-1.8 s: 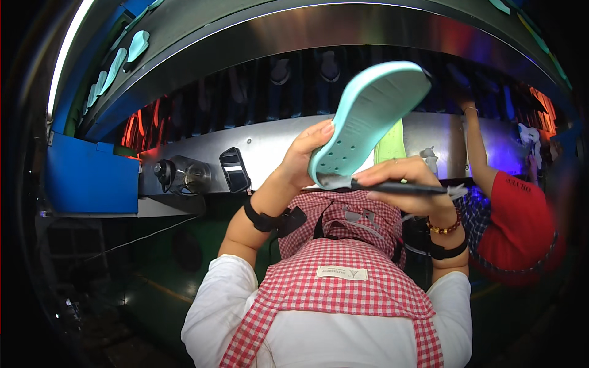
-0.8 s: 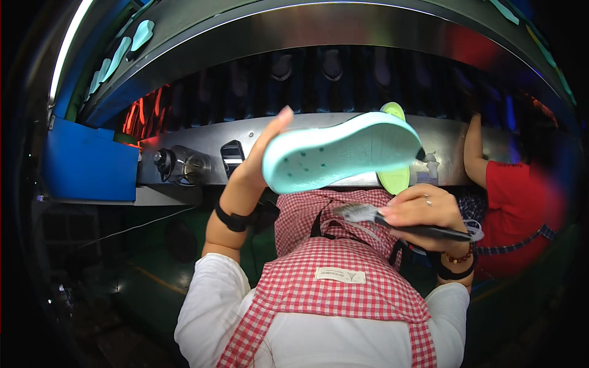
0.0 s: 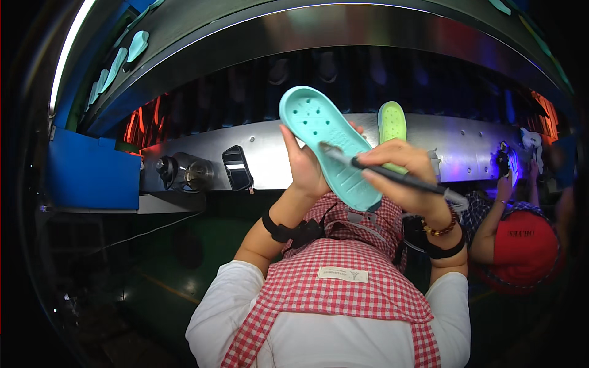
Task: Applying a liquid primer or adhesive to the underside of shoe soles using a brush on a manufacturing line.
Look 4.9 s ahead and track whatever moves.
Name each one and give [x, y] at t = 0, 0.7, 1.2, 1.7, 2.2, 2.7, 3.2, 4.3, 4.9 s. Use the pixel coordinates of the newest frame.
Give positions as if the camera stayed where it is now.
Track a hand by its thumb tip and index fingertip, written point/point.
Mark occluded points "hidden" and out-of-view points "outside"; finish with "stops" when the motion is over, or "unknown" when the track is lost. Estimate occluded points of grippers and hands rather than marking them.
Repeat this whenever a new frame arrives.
black-handled glue brush: [379, 169] [377, 163] [379, 159] [374, 189] [397, 197] [400, 183] [355, 127] [372, 101] [384, 110]
turquoise shoe sole: [331, 147] [330, 101] [324, 94] [361, 119] [350, 161] [333, 150] [343, 131] [333, 114] [315, 98]
left hand: [279, 126]/[342, 114] [290, 120]/[336, 98] [280, 110]/[326, 91] [314, 107]/[350, 113] [329, 141]/[350, 148] [311, 134]/[330, 142] [329, 127]/[347, 122] [317, 113]/[334, 106] [292, 105]/[317, 98]
right hand: [370, 175]/[365, 159] [384, 169]/[376, 156] [372, 168]/[366, 149] [376, 194]/[366, 181] [394, 201]/[373, 198] [397, 192]/[386, 182] [338, 142]/[335, 139] [356, 97]/[357, 97] [403, 110]/[388, 103]

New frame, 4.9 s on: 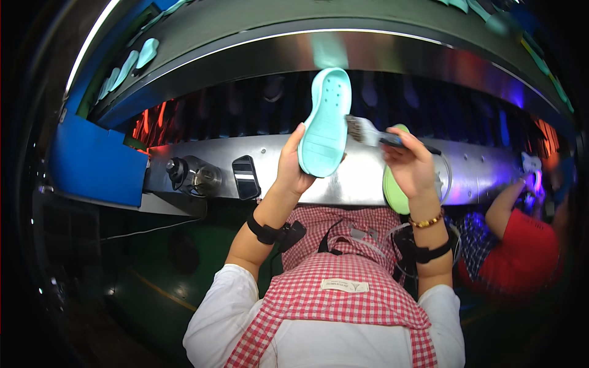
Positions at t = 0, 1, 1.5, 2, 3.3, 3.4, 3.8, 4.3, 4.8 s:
black-handled glue brush: [388, 139] [421, 165] [427, 170] [393, 171] [366, 204] [365, 208] [369, 197] stops
turquoise shoe sole: [325, 121] [175, 24] stops
turquoise shoe sole: hidden outside [291, 56] [363, 174] [345, 193] [343, 193] [340, 192] [343, 189] [346, 187]
left hand: [304, 127]/[328, 121] [330, 4]/outside [263, 92]/[289, 79] [328, 142]/[374, 145] [314, 175]/[347, 171] [313, 176]/[347, 172] [308, 173]/[345, 166] unknown
right hand: [405, 140]/[392, 132] [425, 169]/[424, 157] [429, 171]/[426, 160] [393, 173]/[388, 164] [362, 208]/[359, 196] [358, 216]/[354, 204] [365, 202]/[361, 191] [361, 206]/[361, 189] [361, 206]/[361, 189]

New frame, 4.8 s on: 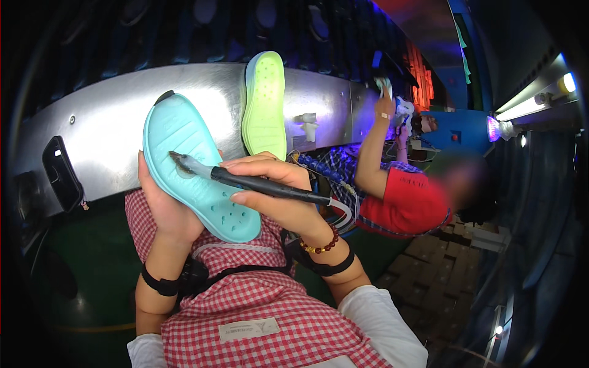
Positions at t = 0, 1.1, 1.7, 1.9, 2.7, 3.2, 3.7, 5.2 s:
black-handled glue brush: [247, 182] [389, 165] [376, 198] [375, 182] [370, 257] [365, 230] [391, 222] [354, 269]
turquoise shoe sole: [198, 167] [324, 145] [393, 121] [292, 94] [419, 189] [358, 247] [235, 166] [450, 59]
left hand: [144, 153]/[190, 128] [159, 47]/[295, 44] unknown
right hand: [236, 200]/[228, 171] [384, 177]/[385, 147] [366, 207]/[374, 196] [363, 197]/[371, 172] [360, 265]/[362, 258] [358, 238]/[362, 240] [381, 225]/[396, 216] [344, 274]/[342, 274]

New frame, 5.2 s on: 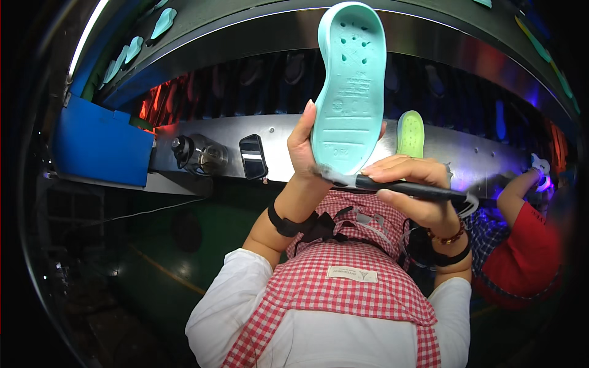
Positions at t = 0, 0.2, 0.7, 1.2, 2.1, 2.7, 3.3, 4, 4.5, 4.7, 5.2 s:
black-handled glue brush: [387, 186] [394, 180] [400, 206] [424, 189] [450, 151] [442, 164] [418, 163] [389, 177] [416, 166] [406, 197] [410, 192]
turquoise shoe sole: [351, 92] [356, 86] [386, 150] [376, 160] outside [184, 5] stops
turquoise shoe sole: hidden hidden hidden hidden outside outside [327, 131] [358, 145] [369, 149] [354, 130] [340, 104]
left hand: [304, 100]/[353, 83] [300, 93]/[344, 78] [364, 121]/[390, 131] [367, 140]/[380, 144] [187, 20]/outside outside [302, 136]/[335, 128] [325, 126]/[367, 126] [329, 122]/[378, 120] [303, 117]/[365, 111] [272, 102]/[343, 82]
right hand: [384, 193]/[375, 176] [392, 188]/[384, 175] [400, 213]/[389, 203] [425, 197]/[409, 186] [458, 154]/[450, 139] [441, 168]/[441, 154] [415, 169]/[412, 154] [380, 178]/[377, 164] [404, 175]/[400, 161] [398, 205]/[392, 194] [406, 202]/[400, 188]

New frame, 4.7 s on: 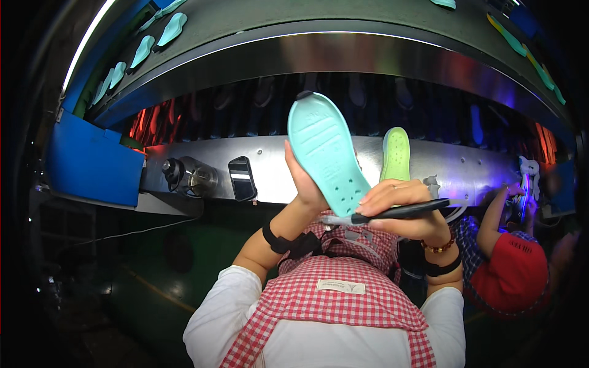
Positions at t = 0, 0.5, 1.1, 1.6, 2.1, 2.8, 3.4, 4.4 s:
black-handled glue brush: [382, 213] [387, 208] [380, 210] [402, 204] [411, 207] [375, 215] [375, 185] [396, 216]
turquoise shoe sole: [329, 155] [309, 136] [368, 142] [361, 179] [325, 152] [320, 152] [326, 137] [364, 171]
left hand: [284, 142]/[343, 133] [253, 130]/[319, 108] [323, 137]/[356, 137] [338, 160]/[357, 169] [286, 125]/[322, 116] [271, 125]/[328, 108] [292, 145]/[335, 123] [348, 143]/[369, 155]
right hand: [375, 221]/[368, 212] [383, 217]/[376, 205] [374, 221]/[366, 207] [400, 214]/[393, 203] [408, 219]/[409, 203] [366, 216]/[359, 203] [380, 189]/[373, 179] [393, 221]/[383, 214]

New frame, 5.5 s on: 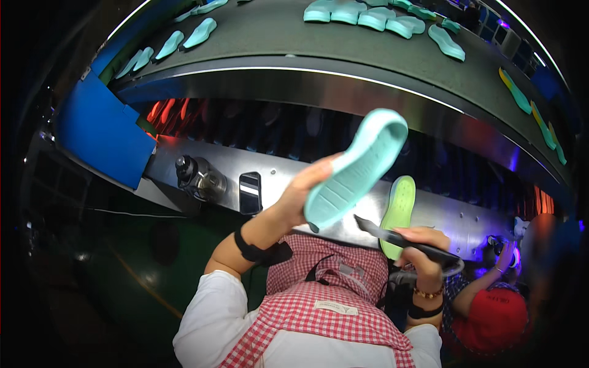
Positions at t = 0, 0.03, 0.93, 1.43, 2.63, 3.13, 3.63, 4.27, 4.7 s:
black-handled glue brush: [405, 242] [420, 241] [435, 236] [433, 226] [384, 196] [393, 213] [400, 235] [394, 230] [391, 265]
turquoise shoe sole: [357, 170] [355, 155] [241, 25] stops
turquoise shoe sole: [319, 10] [319, 10] [323, 7] [400, 36] [361, 218] [364, 222] [350, 197] [368, 173] [392, 218]
turquoise shoe sole: [348, 12] [348, 12] [348, 12] [430, 49] [428, 66] hidden hidden hidden hidden
turquoise shoe sole: [376, 18] [376, 18] [376, 18] [465, 61] [466, 88] [466, 88] [466, 88] [466, 88] hidden
turquoise shoe sole: [405, 26] [405, 26] [405, 26] [480, 62] [484, 91] [484, 91] [484, 91] [484, 91] hidden
turquoise shoe sole: [446, 42] [446, 42] [446, 42] [500, 74] [497, 108] stops
left hand: [330, 164]/[356, 159] [320, 144]/[350, 141] [319, 29]/[329, 17] [383, 50]/[387, 44] [334, 193]/[372, 193] [333, 189]/[376, 194] [304, 172]/[360, 170] [315, 176]/[365, 168] [359, 197]/[380, 210]
right hand: [404, 254]/[405, 235] [417, 251]/[418, 231] [437, 236]/[435, 227] [428, 231]/[431, 218] [376, 200]/[377, 189] [383, 223]/[381, 213] [389, 252]/[389, 240] [394, 240]/[390, 225] [385, 268]/[381, 259]

